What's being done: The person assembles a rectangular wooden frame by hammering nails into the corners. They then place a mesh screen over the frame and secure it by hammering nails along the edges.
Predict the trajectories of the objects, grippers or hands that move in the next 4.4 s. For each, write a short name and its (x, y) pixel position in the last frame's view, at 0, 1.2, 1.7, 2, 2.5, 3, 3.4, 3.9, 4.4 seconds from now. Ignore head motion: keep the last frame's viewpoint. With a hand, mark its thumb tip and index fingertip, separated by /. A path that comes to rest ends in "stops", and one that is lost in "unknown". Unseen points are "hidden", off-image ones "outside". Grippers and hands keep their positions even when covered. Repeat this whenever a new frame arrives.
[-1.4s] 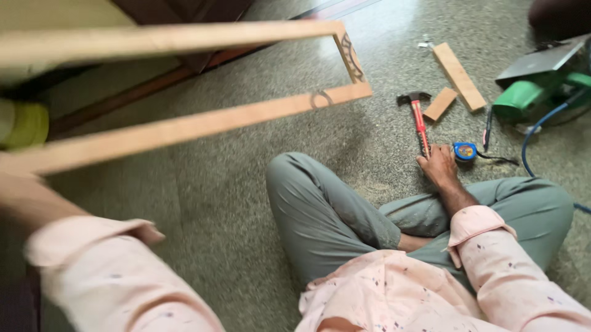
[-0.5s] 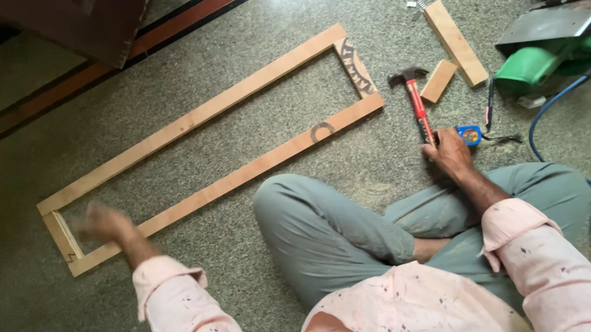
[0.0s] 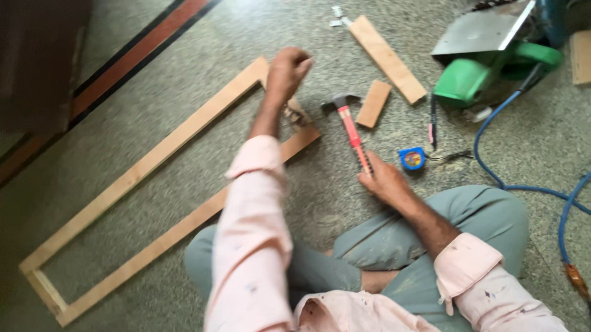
red-handled claw hammer: (353, 135) (375, 130) (325, 80) (320, 71) (325, 70) (331, 80) (314, 83) (316, 83) (311, 69)
left hand: (311, 62)/(307, 60) (293, 67)/(290, 67) (295, 68)/(295, 69) (294, 68)/(295, 70) (296, 68)/(295, 71) (316, 94)/(278, 70) (315, 97)/(275, 69) (314, 98)/(271, 71) (313, 98)/(271, 71)
right hand: (360, 177)/(366, 152) (385, 153)/(375, 159) (341, 110)/(344, 94) (336, 106)/(341, 88) (336, 105)/(338, 90) (342, 105)/(349, 110) (324, 100)/(330, 107) (326, 103)/(335, 108) (326, 96)/(337, 99)

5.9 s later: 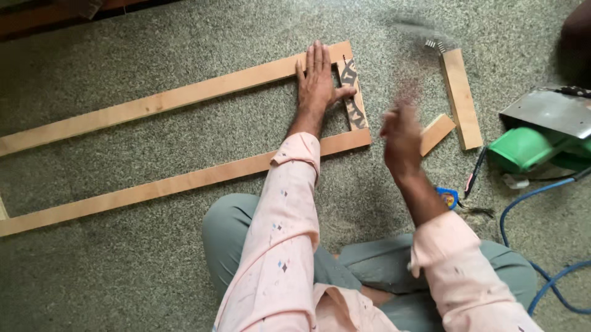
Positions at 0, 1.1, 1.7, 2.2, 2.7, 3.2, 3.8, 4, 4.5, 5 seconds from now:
red-handled claw hammer: (408, 78) (434, 70) (385, 83) (407, 115) (441, 143) (428, 156) (414, 167) (407, 165) (393, 160) (403, 159)
small corrugated metal fastener: (430, 43) (430, 43) (430, 43) (430, 43) (412, 54) (393, 66) (363, 117) stops
left hand: (355, 96)/(322, 47) (356, 95)/(324, 46) (358, 95)/(328, 44) (361, 86)/(329, 34) (429, 41)/(432, 29) (385, 64)/(388, 56) (354, 114)/(366, 109) (362, 108)/(364, 102) (357, 116)/(366, 114) (365, 112)/(368, 112)
right hand: (398, 106)/(386, 116) (404, 110)/(403, 110) (383, 117)/(397, 124) (406, 153)/(401, 168) (438, 180)/(427, 192) (427, 186)/(417, 199) (407, 196)/(407, 207) (403, 198)/(404, 200) (391, 196)/(399, 190) (395, 197)/(404, 184)

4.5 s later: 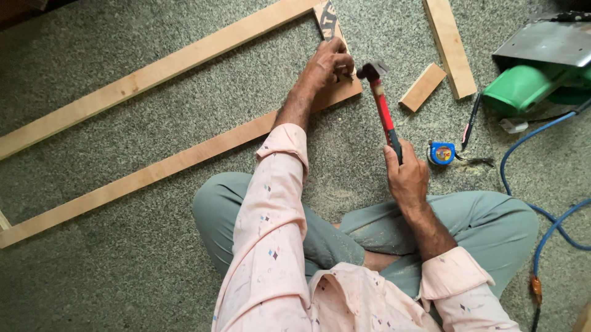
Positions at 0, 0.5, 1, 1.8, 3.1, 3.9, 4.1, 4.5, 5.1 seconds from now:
red-handled claw hammer: (383, 111) (394, 108) (386, 113) (379, 107) (460, 163) (417, 88) (371, 117) (408, 128) (376, 106)
left hand: (342, 77)/(351, 73) (349, 70)/(352, 69) (337, 85)/(335, 45) (340, 90)/(331, 36) (342, 90)/(333, 34) (337, 86)/(330, 32) (337, 89)/(330, 35) stops
right hand: (386, 148)/(393, 141) (390, 147)/(398, 134) (384, 138)/(389, 146) (371, 128)/(373, 134) (407, 152)/(399, 137) (397, 129)/(396, 135) (364, 126)/(373, 130) (370, 132)/(372, 131) (377, 119)/(389, 126)

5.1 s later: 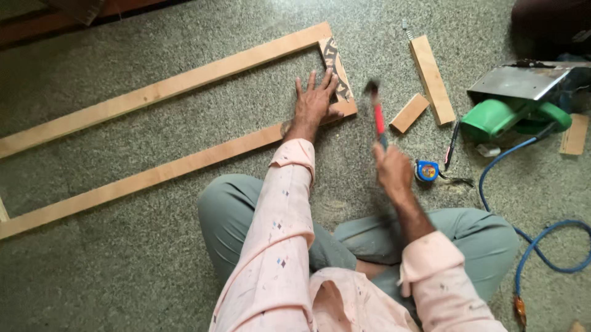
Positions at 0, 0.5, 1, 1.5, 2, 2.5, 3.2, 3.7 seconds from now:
red-handled claw hammer: (379, 120) (383, 96) (406, 101) (393, 125) (371, 114) (372, 123) (377, 146) (377, 146)
left hand: (342, 119)/(336, 73) (342, 117)/(338, 73) (341, 115)/(336, 71) (342, 116)/(336, 71) (339, 116)/(335, 71) (338, 116)/(335, 75) (220, 153)/(214, 144) (182, 194)/(167, 176)
right hand: (377, 140)/(388, 147) (378, 134)/(384, 139) (386, 140)/(388, 138) (376, 145)/(382, 142) (367, 141)/(379, 150) (367, 144)/(371, 155) (344, 132)/(351, 118) (327, 131)/(342, 115)

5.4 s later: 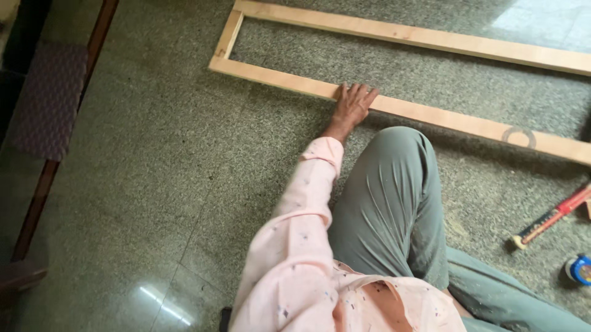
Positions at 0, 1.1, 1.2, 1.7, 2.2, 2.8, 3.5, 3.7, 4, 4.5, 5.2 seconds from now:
rectangular wooden frame: (420, 76) (374, 77) (372, 77) (412, 55) stops
left hand: (364, 103)/(375, 88) (349, 121)/(358, 100) (344, 120)/(354, 100) (355, 100)/(364, 77) (332, 128)/(328, 111) (337, 169)/(331, 141) (524, 279)/(534, 244) outside outside (482, 182)/(488, 148) outside
right hand: (559, 205)/(574, 196) (544, 210)/(578, 191) (526, 217)/(555, 199) (488, 244)/(473, 223) (486, 287)/(452, 257) outside (545, 241)/(545, 224) (557, 207)/(567, 190) outside outside outside

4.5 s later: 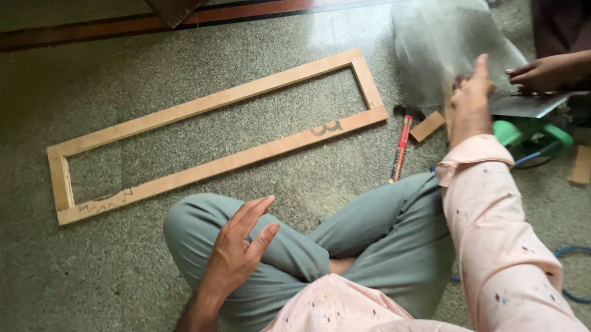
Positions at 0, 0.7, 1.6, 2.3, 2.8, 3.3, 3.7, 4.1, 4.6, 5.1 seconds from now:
wire mesh screen: (448, 51) (504, 40) (479, 82) (406, 106) (373, 123) (347, 141) (341, 157) (328, 183) (344, 194) (350, 188)
left hand: (275, 226)/(271, 198) (327, 140)/(326, 111) (411, 61)/(387, 49) (309, 34)/(296, 53) (273, 65)/(255, 92) (212, 131)/(210, 143) (193, 148)/(191, 160) (144, 209)/(154, 226) (146, 245)/(181, 234) (151, 245)/(177, 250)
right hand: (486, 51)/(472, 69) (468, 61)/(466, 74) (518, 117)/(496, 112) (385, 174)/(361, 157) (338, 226)/(320, 193) (365, 229)/(315, 201) (302, 278)/(291, 237) (355, 250)/(329, 206) (402, 212)/(375, 188) (420, 181)/(397, 144)

